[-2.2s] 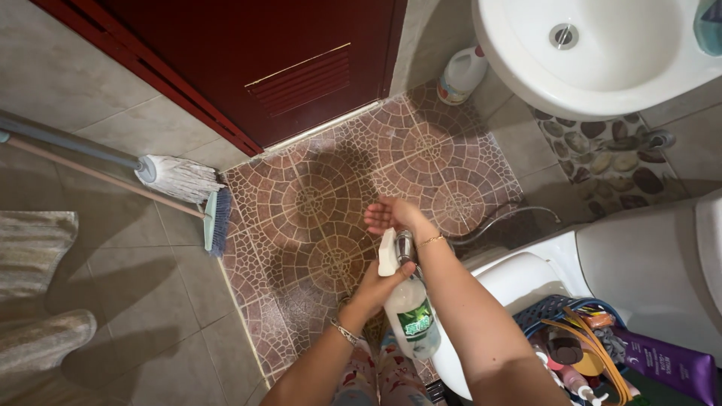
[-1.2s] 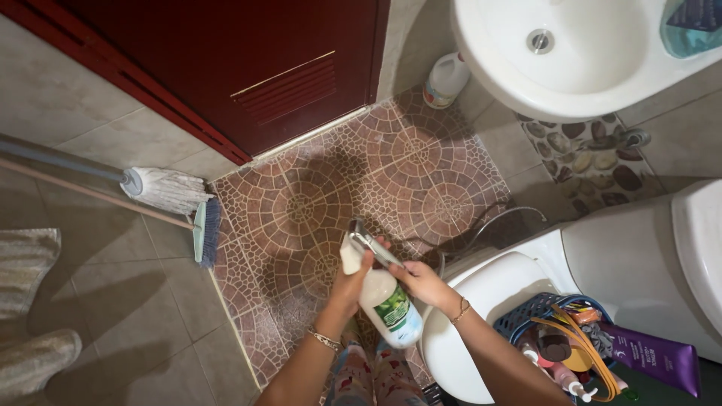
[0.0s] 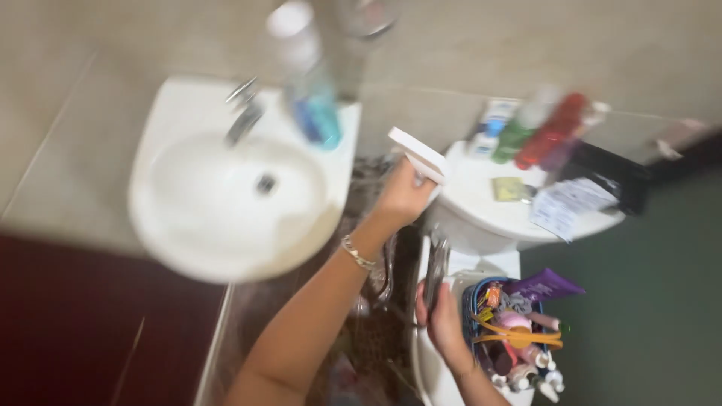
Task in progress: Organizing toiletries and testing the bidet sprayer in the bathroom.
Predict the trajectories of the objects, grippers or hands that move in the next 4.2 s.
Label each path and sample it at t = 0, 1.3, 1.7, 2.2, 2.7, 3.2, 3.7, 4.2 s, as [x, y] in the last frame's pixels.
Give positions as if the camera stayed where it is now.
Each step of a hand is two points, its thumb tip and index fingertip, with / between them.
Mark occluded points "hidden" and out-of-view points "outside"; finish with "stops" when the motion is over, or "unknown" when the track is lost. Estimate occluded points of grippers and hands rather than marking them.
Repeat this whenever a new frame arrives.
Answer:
white trigger spray bottle: [417, 180] [496, 169] stops
chrome bidet sprayer: [435, 271] [405, 273] [371, 310] [363, 354] [338, 355] [336, 377] [323, 391] [328, 388]
left hand: [437, 174]/[432, 157] [415, 278]/[420, 274] [376, 304]/[377, 292] [360, 341]/[367, 332] [329, 337]/[337, 327] [284, 314]/[303, 304] [299, 304]/[310, 295] [300, 302]/[308, 308]
right hand: [447, 277]/[419, 288] [417, 298]/[395, 296] [389, 321]/[376, 311] [356, 294]/[343, 299] [345, 313]/[319, 334] [318, 353]/[317, 361] [313, 363]/[305, 379] [314, 360]/[306, 376]

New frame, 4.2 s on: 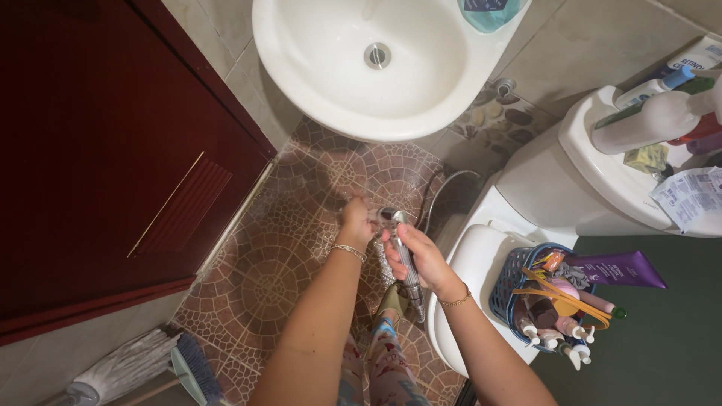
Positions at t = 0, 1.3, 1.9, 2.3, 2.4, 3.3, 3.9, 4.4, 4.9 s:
chrome bidet sprayer: [404, 257] [351, 214] [369, 289] [406, 277] [410, 284] [435, 230] [435, 222] [429, 222] [420, 221]
left hand: [360, 191]/[367, 198] [272, 235]/[279, 245] [348, 200]/[357, 215] [394, 204]/[401, 207] [395, 200]/[399, 214] [444, 210]/[449, 210] [437, 222]/[440, 229] [433, 222]/[435, 233] [427, 223]/[428, 226]
right hand: [400, 227]/[384, 240] [343, 184]/[332, 200] [363, 267]/[352, 277] [411, 256]/[393, 263] [417, 257]/[398, 264] [469, 198]/[448, 210] [432, 183]/[432, 187] [428, 179]/[426, 188] [440, 174]/[420, 190]

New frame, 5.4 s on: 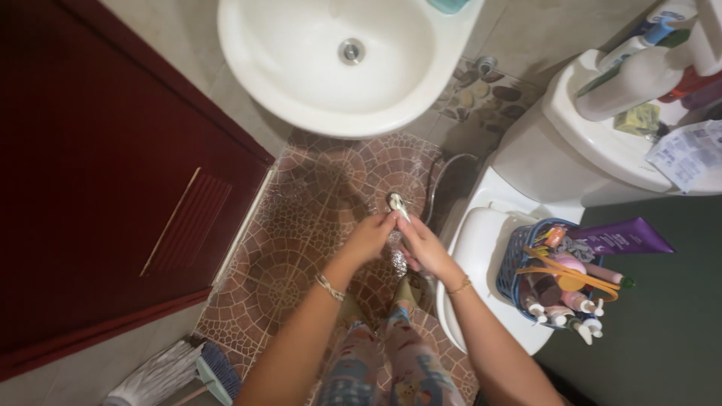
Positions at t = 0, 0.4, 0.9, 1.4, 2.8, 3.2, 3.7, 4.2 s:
chrome bidet sprayer: [400, 223] [415, 245] [372, 328] outside outside outside [403, 338] [391, 307]
left hand: [392, 211]/[393, 217] [297, 273]/[305, 271] outside/[304, 404] outside outside outside [285, 394]/outside [319, 237]/[325, 231]
right hand: [401, 221]/[390, 223] [413, 222]/[410, 253] [347, 322]/[372, 337] outside outside outside [390, 321]/[399, 346] [378, 287]/[390, 317]

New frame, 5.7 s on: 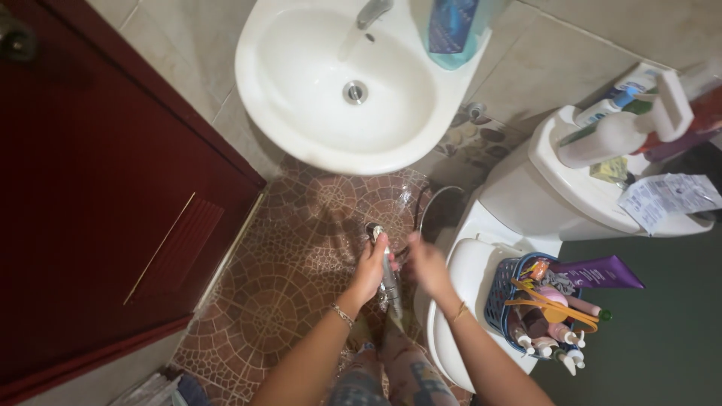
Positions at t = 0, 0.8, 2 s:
chrome bidet sprayer: [386, 265] [421, 241] [502, 61]
left hand: [382, 236]/[390, 244] [423, 219]/[428, 226] [524, 64]/[507, 57]
right hand: [411, 235]/[404, 258] [422, 206]/[407, 215] [550, 190]/[528, 191]

